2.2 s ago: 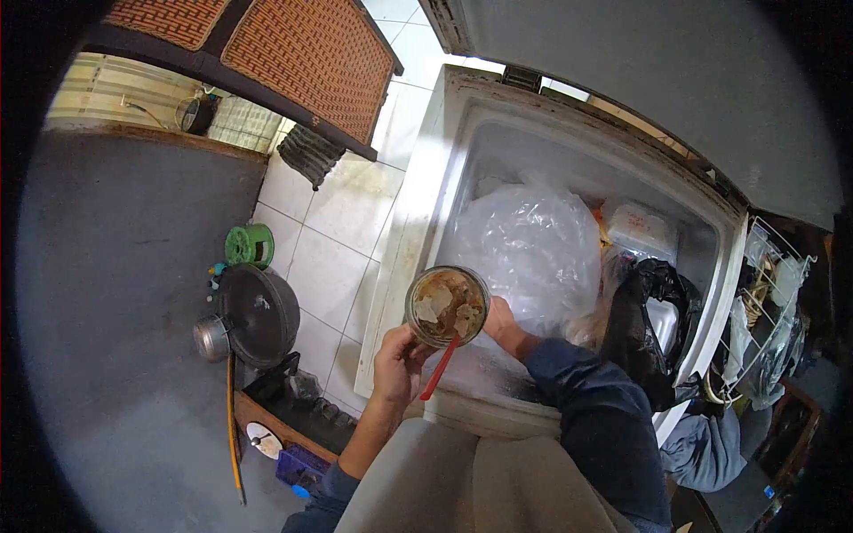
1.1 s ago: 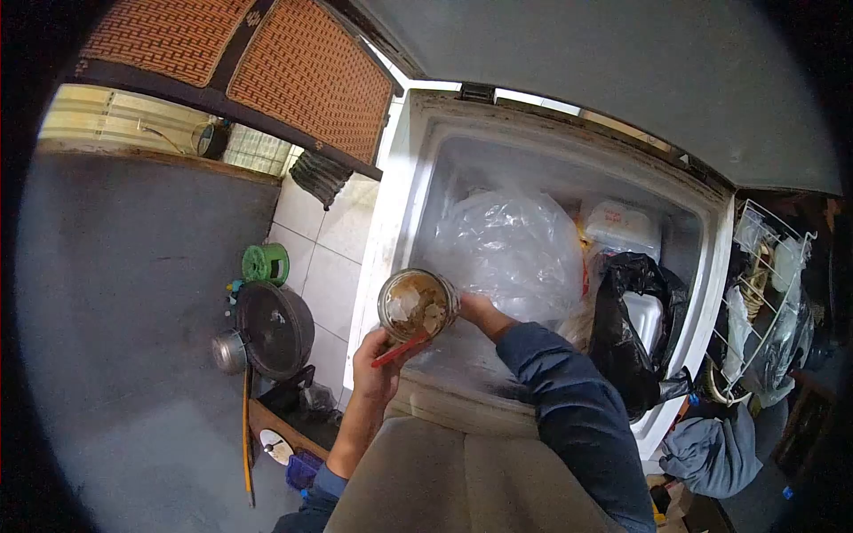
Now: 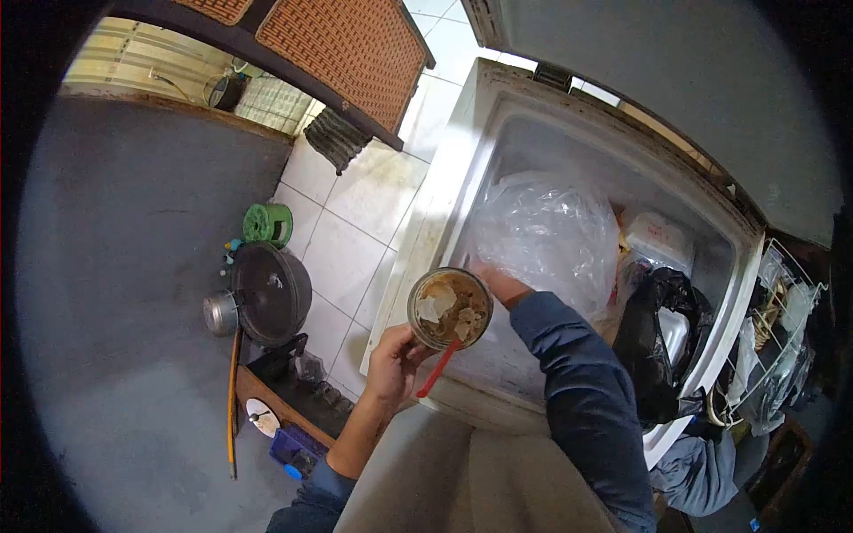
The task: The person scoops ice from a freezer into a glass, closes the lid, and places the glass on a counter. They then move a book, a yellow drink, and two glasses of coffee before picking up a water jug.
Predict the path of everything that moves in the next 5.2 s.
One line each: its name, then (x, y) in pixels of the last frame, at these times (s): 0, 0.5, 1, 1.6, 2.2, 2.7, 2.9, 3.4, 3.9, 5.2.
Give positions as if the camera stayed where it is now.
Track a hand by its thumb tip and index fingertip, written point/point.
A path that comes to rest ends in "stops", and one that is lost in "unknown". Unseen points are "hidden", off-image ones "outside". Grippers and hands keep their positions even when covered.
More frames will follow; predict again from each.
glass mug of iced coffee with red straw: (449, 308) (449, 307) (452, 314) (474, 287) (540, 288) (552, 282) (550, 275) (557, 264) (561, 260) (477, 270)
metal ice scoop: hidden hidden (506, 311) (573, 312) (605, 280) (631, 286) (637, 290) (657, 295) (645, 285) hidden
left hand: (408, 324)/(423, 337) (407, 329)/(431, 324) (407, 339)/(431, 337) (432, 309)/(436, 330) (500, 297)/(509, 309) (517, 293)/(516, 310) (513, 294)/(518, 307) (520, 285)/(522, 305) (526, 274)/(531, 296) (435, 288)/(436, 326)
right hand: (460, 268)/(461, 267) (485, 289)/(485, 292) (511, 301)/(512, 296) (608, 318)/(606, 311) (648, 288)/(646, 284) (660, 295)/(654, 297) (664, 298)/(656, 304) (683, 301)/(677, 313) (680, 293)/(677, 294) (580, 242)/(607, 223)

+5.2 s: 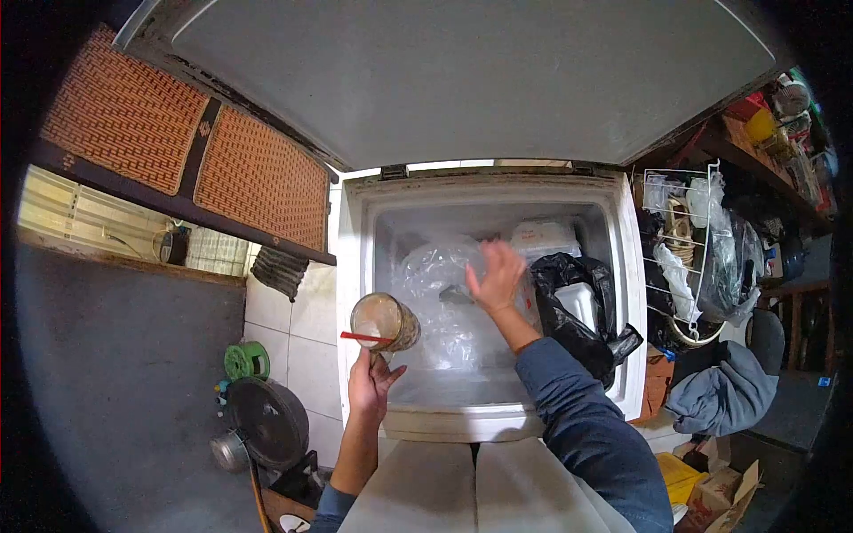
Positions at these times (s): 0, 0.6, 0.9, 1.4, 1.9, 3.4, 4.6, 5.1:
glass mug of iced coffee with red straw: (384, 324) (362, 367) (370, 400) (400, 402) (403, 394) (417, 361) (426, 348) (417, 353)
black plastic bag with foam box: (580, 313) (580, 313) (570, 345) (564, 339) (577, 356) (558, 343) (588, 293) (581, 301)
left hand: (361, 345)/(371, 369) (343, 394)/(355, 413) (352, 427)/(366, 448) (376, 426)/(389, 448) (379, 415)/(391, 436) (387, 384)/(395, 407) (396, 369)/(400, 397) (388, 373)/(393, 399)
right hand: (464, 276)/(477, 252) (496, 294)/(514, 276) (568, 333)/(607, 287) (578, 295)/(578, 298) (592, 328)/(592, 310) (586, 348)/(586, 337) (527, 280)/(529, 245) (533, 315)/(562, 261)

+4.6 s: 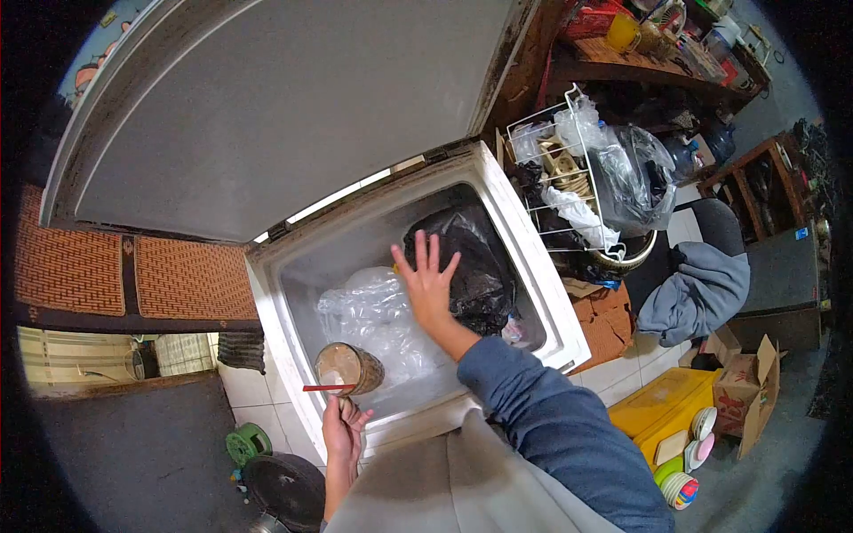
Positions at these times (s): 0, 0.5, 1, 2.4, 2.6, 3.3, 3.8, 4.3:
glass mug of iced coffee with red straw: (348, 369) (337, 375) (330, 382) outside (496, 454) (691, 159) (694, 180) (639, 110)
black plastic bag with foam box: (469, 266) (461, 277) (446, 302) hidden hidden hidden hidden hidden
white chest freezer lid: (293, 113) (293, 113) (293, 113) (406, 294) (401, 289) stops
glass mug of yellow drink: (622, 32) (622, 32) (622, 32) (622, 32) (622, 32) (622, 32) (628, 33) (678, 72)
left hand: (329, 395)/(342, 417) (326, 401)/(340, 422) (321, 405)/(336, 427) (357, 532)/outside (409, 451)/(437, 458) (630, 222)/(649, 242) (643, 268)/(665, 292) (547, 186)/(582, 229)
right hand: (419, 277)/(404, 246) (435, 306)/(437, 249) (479, 195)/(508, 147) (510, 416)/(499, 390) (552, 367)/(556, 334) (648, 53)/(647, 50) (637, 33)/(631, 39) (702, 75)/(701, 88)

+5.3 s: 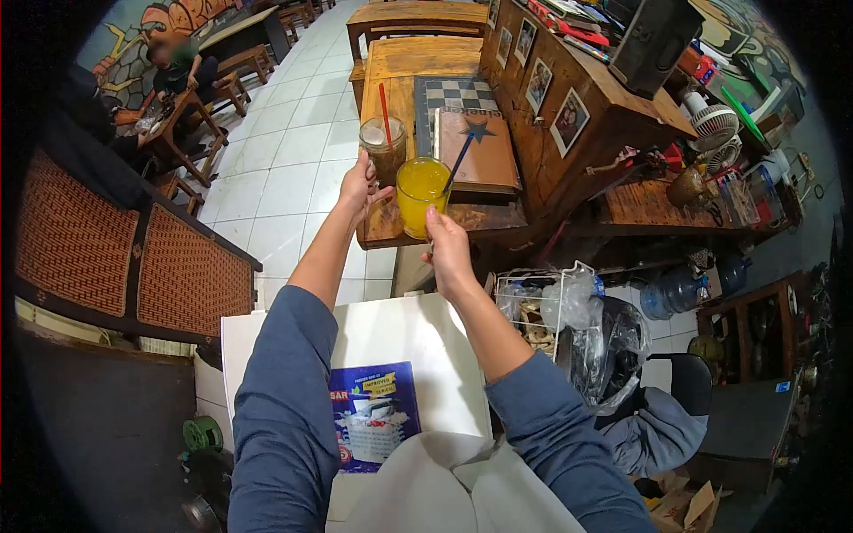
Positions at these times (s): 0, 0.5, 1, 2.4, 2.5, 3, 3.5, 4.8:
glass mug of iced coffee with red straw: (384, 149) (392, 134) stops
glass mug of yellow drink: (422, 197) (397, 187) (394, 180) stops
brown book with star: (476, 149) (476, 149) (476, 149) (488, 294) (467, 337) (445, 410) stops
left hand: (364, 150)/(373, 170) (377, 140)/(387, 156) (364, 144)/(371, 158) (453, 323)/(444, 301) (434, 373)/(424, 347) (443, 410)/(425, 383) (648, 474)/(655, 447) (699, 214)/(687, 199)
right hand: (430, 210)/(416, 222) (406, 194)/(394, 206) (379, 186)/(367, 206) (504, 344)/(511, 336) (490, 397)/(495, 385) (660, 411)/(665, 397) (684, 473)/(693, 461) (705, 202)/(699, 201)

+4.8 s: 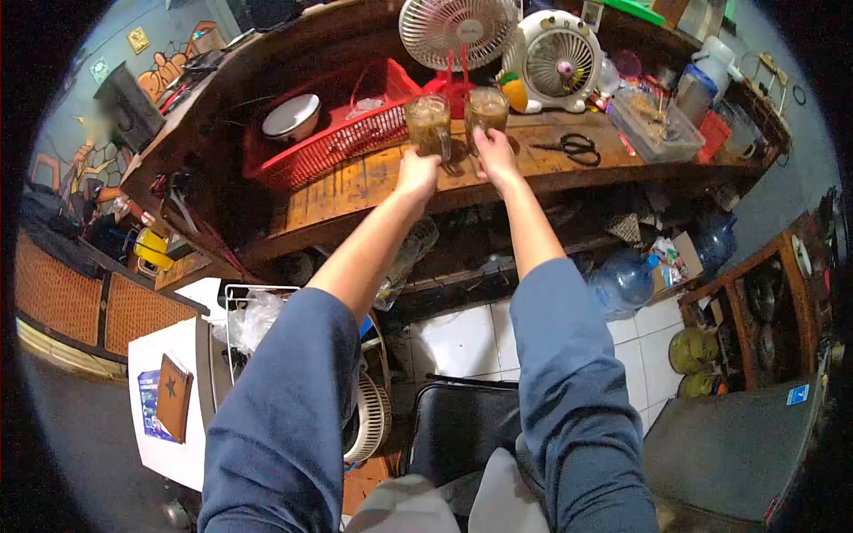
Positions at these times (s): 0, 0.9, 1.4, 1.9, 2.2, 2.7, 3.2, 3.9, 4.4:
glass mug of iced coffee with red straw: (428, 127) (376, 219) (138, 345) (119, 317) (123, 311) (129, 275) (154, 221) (150, 224) (115, 261)
glass mug of iced coffee with red straw: (486, 119) (456, 257) (169, 359) (132, 280) (154, 231) (175, 196) (179, 190) (149, 208) (149, 208)
left hand: (439, 156)/(424, 146) (347, 231)/(357, 239) (132, 351)/(140, 361) (122, 325)/(127, 332) (128, 318)/(133, 327) (133, 283)/(137, 288) (154, 224)/(163, 227) (152, 229)/(160, 229) (130, 381)/(145, 371)
right hand: (471, 131)/(481, 136) (494, 263)/(499, 286) (213, 357)/(225, 383) (150, 267)/(153, 279) (164, 223)/(168, 231) (182, 183)/(188, 191) (189, 187)/(194, 187) (160, 233)/(180, 210) (264, 433)/(269, 417)

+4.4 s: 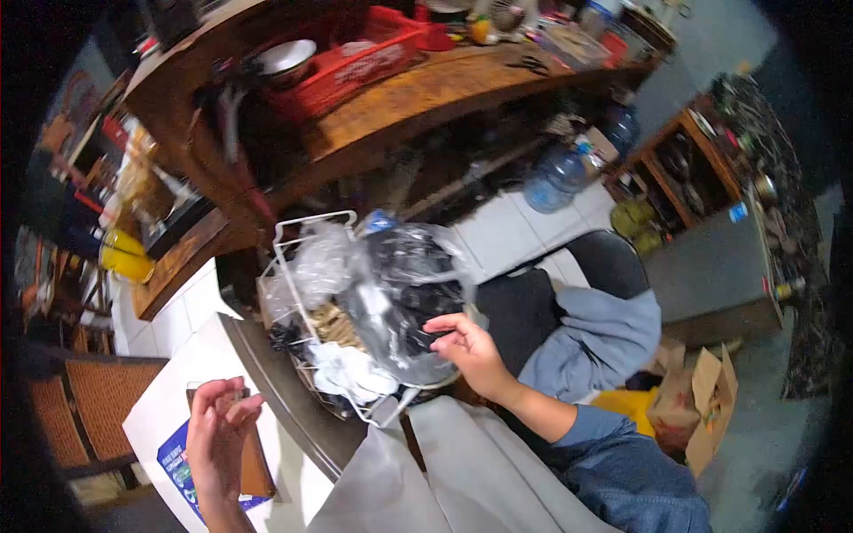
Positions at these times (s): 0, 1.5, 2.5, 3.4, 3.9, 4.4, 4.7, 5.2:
blue water jug with cap: (556, 180) (556, 180) (556, 180) (572, 197) (632, 195) (767, 293) (744, 382) (654, 483)
left hand: (207, 410)/(222, 380) (735, 288)/(726, 284) (614, 163)/(604, 160) (607, 168)/(600, 159) (709, 144)/(710, 136) unknown
right hand: (438, 345)/(431, 325) (750, 340)/(753, 332) (676, 179)/(673, 175) (586, 164)/(583, 169) (648, 139)/(638, 139) (800, 209)/(800, 203) (788, 280)/(771, 303) (731, 429)/(700, 428)

